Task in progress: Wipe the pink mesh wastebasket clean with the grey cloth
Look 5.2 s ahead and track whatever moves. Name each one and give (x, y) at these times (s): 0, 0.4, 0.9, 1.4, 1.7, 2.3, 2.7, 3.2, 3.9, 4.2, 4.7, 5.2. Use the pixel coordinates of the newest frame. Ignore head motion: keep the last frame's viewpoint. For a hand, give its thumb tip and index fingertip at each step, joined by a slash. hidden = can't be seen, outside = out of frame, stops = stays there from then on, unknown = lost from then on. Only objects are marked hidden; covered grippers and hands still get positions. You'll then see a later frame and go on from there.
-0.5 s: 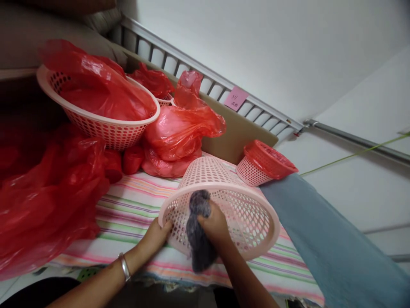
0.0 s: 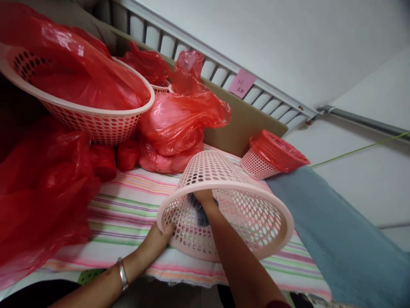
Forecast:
grey cloth: (202, 210) (182, 272) (192, 225) (202, 206) (194, 232) (197, 214) (194, 214) (220, 241) (198, 218) (194, 218) (196, 202) (188, 210)
left hand: (177, 221)/(179, 207) (176, 220)/(180, 213) (174, 215)/(178, 201) (172, 215)/(176, 203) (171, 214)/(176, 207) (174, 214)/(177, 202) (174, 213)/(178, 202) (173, 214)/(177, 202) (175, 216)/(179, 205) (175, 216)/(180, 207) (176, 219)/(179, 209) (180, 223)/(182, 212)
right hand: (192, 184)/(192, 179) (192, 278)/(187, 252) (188, 211)/(190, 199) (192, 178)/(192, 173) (189, 220)/(188, 209) (200, 214)/(208, 190) (197, 219)/(197, 203) (240, 223)/(228, 215) (209, 198)/(217, 190) (192, 210)/(202, 197) (197, 190)/(197, 181) (189, 205)/(188, 195)

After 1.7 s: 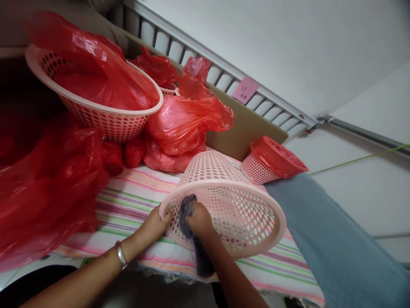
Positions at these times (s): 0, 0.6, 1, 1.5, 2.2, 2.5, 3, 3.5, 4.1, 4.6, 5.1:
grey cloth: (193, 229) (198, 212) (194, 212) (219, 237) (198, 216) (194, 216) (197, 201) (188, 209) (184, 231) (193, 201) (180, 249)
left hand: (173, 211)/(177, 204) (176, 211)/(179, 199) (176, 209)/(179, 199) (175, 211)/(179, 200) (177, 212)/(181, 203) (177, 212)/(181, 205) (177, 216)/(180, 207) (181, 220)/(183, 210) (172, 209)/(177, 205) (175, 214)/(181, 205) (173, 213)/(176, 206)
right hand: (189, 217)/(188, 207) (200, 211)/(209, 189) (197, 217)/(197, 202) (239, 221)/(227, 214) (209, 198)/(217, 191) (192, 208)/(202, 197) (198, 190)/(198, 181) (190, 203)/(189, 194) (188, 229)/(185, 211) (193, 179)/(192, 175) (185, 258)/(179, 233)

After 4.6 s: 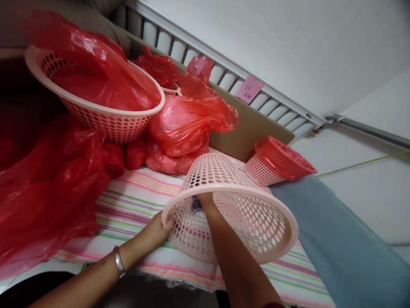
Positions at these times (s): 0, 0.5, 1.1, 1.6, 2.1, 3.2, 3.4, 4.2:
grey cloth: (197, 204) (183, 255) (199, 204) (182, 254) (195, 209) (190, 230) (196, 211) (185, 259)
left hand: (178, 218)/(184, 209) (176, 217)/(179, 210) (177, 218)/(181, 210) (176, 219)/(181, 217) (179, 223)/(183, 210) (176, 220)/(181, 207) (180, 223)/(182, 215) (181, 218)/(182, 214)
right hand: (197, 181)/(195, 177) (188, 265)/(182, 238) (198, 180)/(197, 175) (191, 265)/(185, 234) (196, 187)/(194, 181) (195, 227)/(192, 211) (195, 187)/(193, 182) (194, 277)/(187, 248)

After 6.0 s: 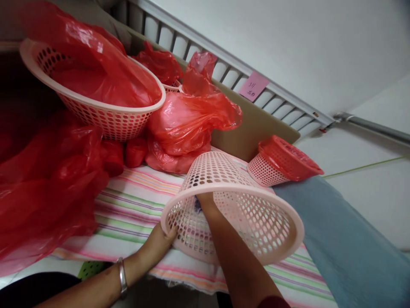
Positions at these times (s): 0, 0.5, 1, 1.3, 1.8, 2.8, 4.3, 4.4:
grey cloth: (199, 204) (194, 214) (184, 239) (195, 210) (193, 216) hidden (198, 205) (196, 206)
left hand: (180, 224)/(184, 213) (171, 215)/(174, 220) (174, 219)/(180, 215) (174, 220)/(179, 219) (176, 221)/(181, 217) (175, 219)/(179, 208) (171, 212)/(175, 213) (169, 212)/(172, 215)
right hand: (197, 178)/(193, 176) (197, 207)/(193, 198) (191, 235)/(189, 215) (196, 188)/(192, 184) (195, 211)/(192, 201) unknown

